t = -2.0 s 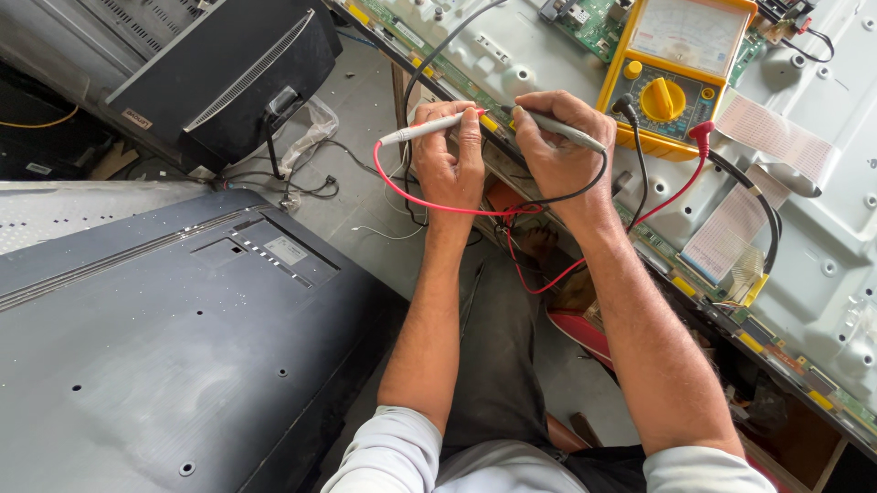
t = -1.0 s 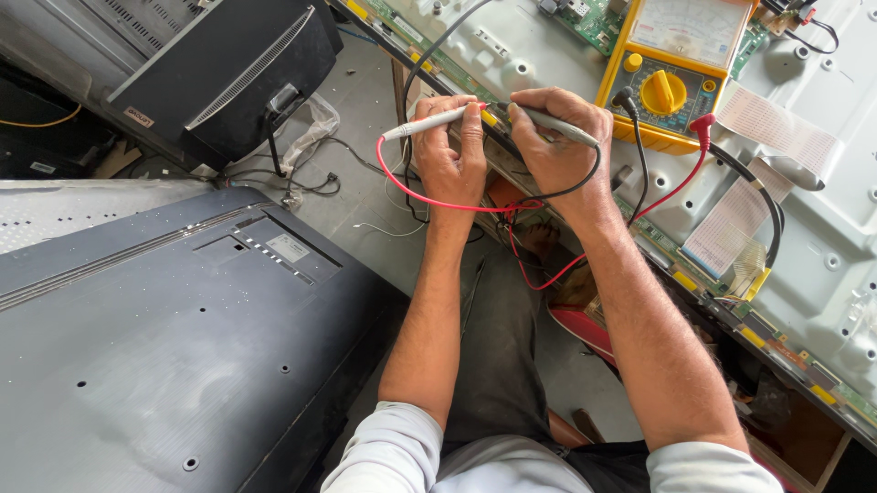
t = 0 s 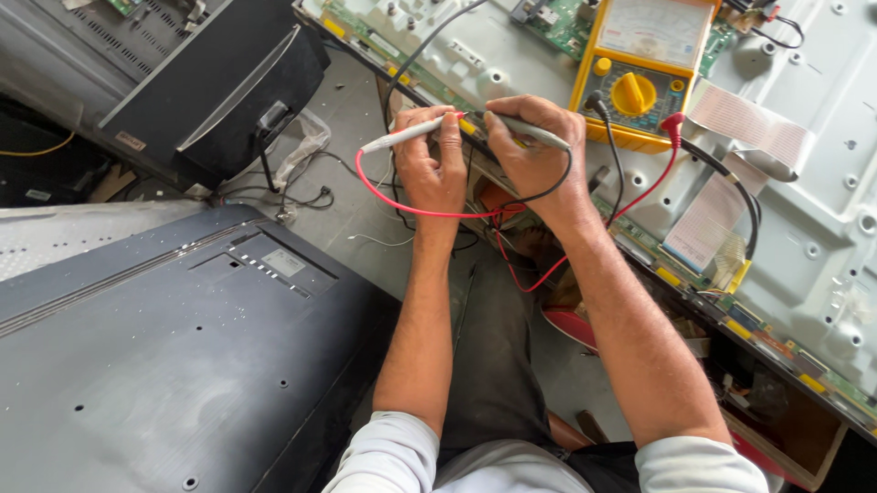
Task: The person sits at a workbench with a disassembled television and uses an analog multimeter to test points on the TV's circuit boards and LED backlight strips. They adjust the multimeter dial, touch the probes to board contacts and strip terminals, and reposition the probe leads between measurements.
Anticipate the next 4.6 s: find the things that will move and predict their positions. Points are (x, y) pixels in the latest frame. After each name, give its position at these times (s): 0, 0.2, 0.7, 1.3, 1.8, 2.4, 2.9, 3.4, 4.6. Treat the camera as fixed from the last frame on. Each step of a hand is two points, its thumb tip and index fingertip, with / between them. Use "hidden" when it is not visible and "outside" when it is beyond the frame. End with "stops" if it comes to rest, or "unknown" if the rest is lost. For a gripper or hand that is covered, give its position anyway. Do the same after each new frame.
yellow analog multimeter: (645, 62) (645, 62) (645, 62) (645, 62) (645, 62) (645, 62) (645, 62) (645, 62) (609, 67)
grey test probe with red lead: (408, 133) (408, 132) (407, 132) (408, 131) (409, 132) (404, 130) (403, 128) (408, 137) (421, 258)
grey test probe with black lead: (525, 129) (530, 128) (531, 129) (528, 129) (524, 129) (517, 129) (512, 120) (510, 123) (589, 189)
left hand: (450, 114)/(450, 113) (450, 115)/(450, 115) (452, 115)/(452, 115) (454, 117)/(452, 114) (452, 115)/(451, 113) (449, 112)/(448, 110) (446, 103)/(445, 101) (448, 104)/(448, 97) (453, 237)/(449, 219)
right hand: (492, 119)/(492, 107) (496, 116)/(495, 106) (494, 117)/(494, 108) (494, 118)/(493, 109) (493, 119)/(493, 108) (486, 114)/(488, 105) (479, 102)/(481, 93) (477, 100)/(479, 90) (592, 184)/(597, 144)

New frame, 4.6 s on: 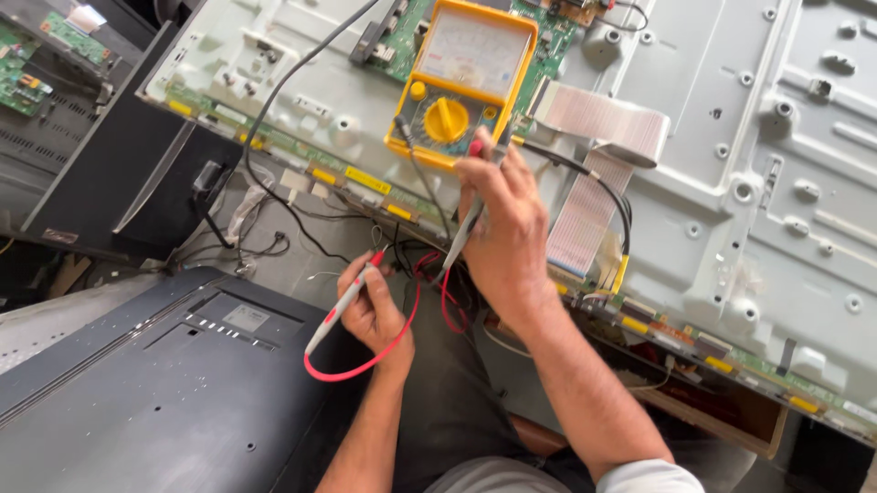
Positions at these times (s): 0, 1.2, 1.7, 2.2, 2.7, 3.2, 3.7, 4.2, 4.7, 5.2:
yellow analog multimeter: (460, 88) (414, 120) (401, 117) (405, 115) (402, 114) (408, 121) stops
grey test probe with red lead: (344, 301) (370, 333) (380, 334) (381, 335) (377, 332) (280, 277) (317, 221) (326, 220) stops
grey test probe with black lead: (474, 208) (452, 245) (442, 242) (449, 233) (451, 231) (625, 291) (662, 193) (629, 148) stops
left hand: (372, 274)/(367, 256) (401, 303)/(397, 286) (411, 308)/(407, 289) (414, 309)/(410, 290) (409, 303)/(402, 285) (304, 232)/(281, 214) (330, 185)/(304, 167) (341, 182)/(313, 163) stops
right hand: (480, 201)/(466, 165) (448, 245)/(430, 214) (456, 245)/(423, 216) (429, 225)/(428, 204) (430, 226)/(428, 187) (576, 265)/(586, 203) (629, 176)/(619, 127) (593, 134)/(587, 107) (593, 139)/(591, 114) (593, 141)/(587, 116)

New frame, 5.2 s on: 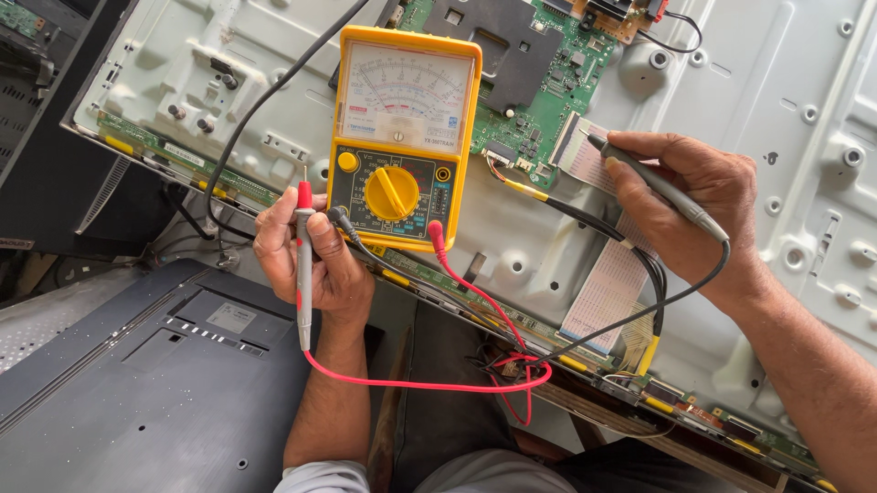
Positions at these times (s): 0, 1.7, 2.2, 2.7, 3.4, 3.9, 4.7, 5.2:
grey test probe with red lead: (304, 263) (306, 264) (305, 264) (305, 261) (262, 253) (362, 387) (496, 383) (499, 381)
grey test probe with black lead: (659, 186) (655, 185) (656, 185) (653, 183) (691, 205) (646, 426) (581, 421) (570, 416)
left hand: (318, 218)/(285, 197) (320, 218)/(287, 198) (318, 218)/(286, 198) (320, 217)/(286, 196) (278, 211)/(258, 181) (404, 336)/(390, 305) (537, 356)/(533, 333) (543, 353)/(539, 330)
right hand: (618, 169)/(612, 139) (615, 167)/(608, 137) (612, 167)/(609, 137) (613, 166)/(609, 136) (637, 182)/(629, 183) (627, 386)/(645, 364) (563, 374)/(577, 370) (555, 370)/(567, 363)

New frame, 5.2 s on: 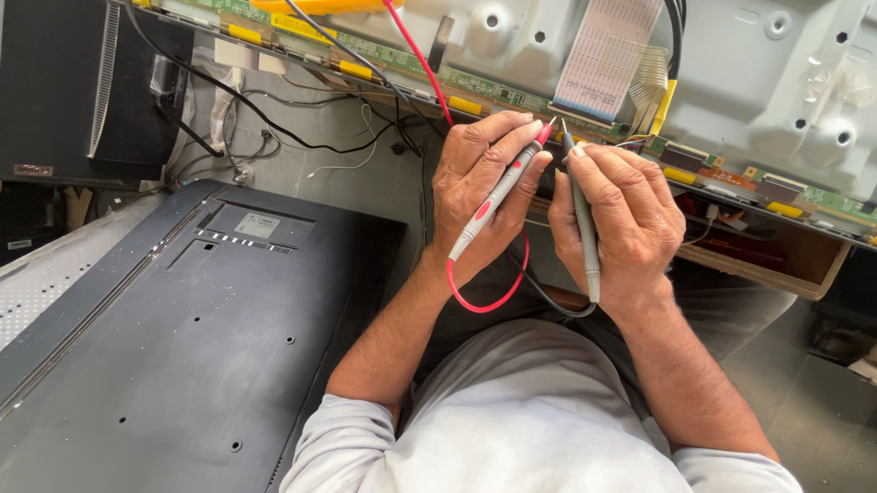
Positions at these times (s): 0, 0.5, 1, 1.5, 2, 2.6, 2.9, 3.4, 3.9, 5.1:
grey test probe with red lead: (500, 192) (501, 189) (504, 186) (504, 175) (504, 179) (488, 184) (475, 184) (507, 191) (513, 188) (516, 179)
grey test probe with black lead: (582, 216) (581, 213) (583, 212) (585, 200) (582, 200) (588, 209) (586, 220) (615, 214) (627, 198) (632, 182)
left hand: (548, 154)/(539, 121) (546, 152)/(538, 121) (547, 147)/(539, 116) (546, 137)/(540, 109) (546, 140)/(538, 110) (533, 143)/(520, 113) (520, 145)/(507, 115) (555, 157)/(546, 122) (558, 153)/(551, 122) (562, 144)/(553, 110)
right hand: (563, 174)/(574, 153) (563, 171)/(573, 150) (564, 167)/(575, 145) (566, 156)/(575, 129) (565, 162)/(574, 135) (566, 164)/(577, 146) (567, 173)/(575, 159) (590, 170)/(600, 151) (592, 160)/(600, 137) (594, 143)/(602, 126)

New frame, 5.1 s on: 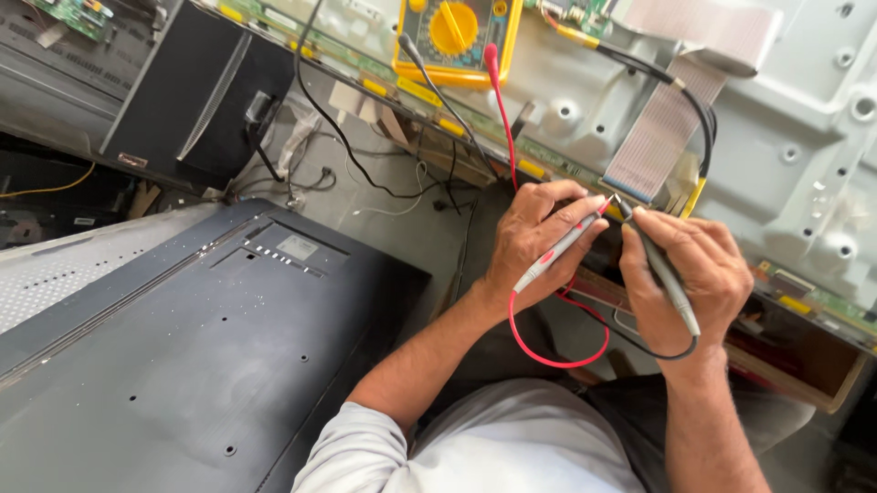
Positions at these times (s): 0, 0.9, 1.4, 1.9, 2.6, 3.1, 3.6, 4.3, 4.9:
grey test probe with red lead: (559, 246) outside (312, 44) (699, 264) (653, 188) hidden hidden (492, 245) (511, 236)
grey test probe with black lead: (660, 267) (787, 273) (731, 201) (709, 224) (681, 147) (772, 178) (868, 211) (814, 200) (747, 144)
left hand: (603, 225)/(601, 196) outside (346, 41)/(328, 67) (597, 258)/(568, 228) (614, 173)/(636, 208) (653, 178)/(674, 200) unknown
right hand: (631, 229)/(640, 216) (758, 225)/(768, 212) (689, 228)/(705, 201) (685, 226)/(681, 191) (713, 186)/(707, 166) (654, 264)/(650, 248) outside outside/(847, 181) (866, 32)/(808, 113)

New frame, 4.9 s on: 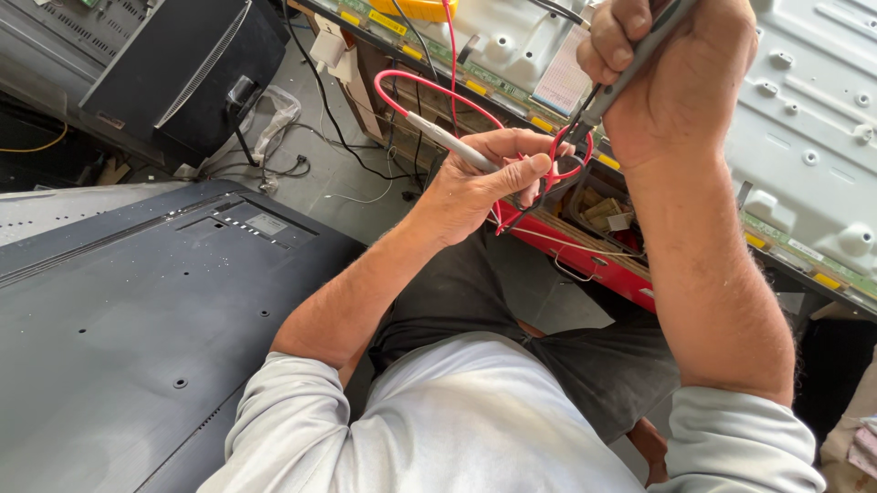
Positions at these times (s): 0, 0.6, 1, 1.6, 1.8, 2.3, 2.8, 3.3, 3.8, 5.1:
grey test probe with red lead: (460, 149) (468, 112) (446, 101) (457, 99) (482, 110) (473, 120) (406, 94) (328, 53) (380, 82) (359, 72)
grey test probe with black lead: (633, 64) (639, 97) (580, 164) (552, 164) (546, 176) (609, 57) (683, 84) (757, 111) (831, 137) (490, 206)
left hand: (540, 162)/(560, 149) (538, 141)/(554, 138) (506, 123)/(514, 111) (510, 108)/(517, 87) (521, 107)/(532, 88) (507, 121)/(526, 93) (447, 104)/(479, 91) (376, 52)/(383, 11) (428, 80)/(444, 42) (427, 72)/outside
right hand: outside/(668, 33) (687, 31)/(643, 14) (591, 142)/(563, 105) (578, 117)/(559, 117) (547, 134)/(540, 134) (647, 30)/(627, 34) outside/(803, 14) (835, 49)/(810, 67) (851, 104)/(819, 124) (477, 172)/(488, 183)

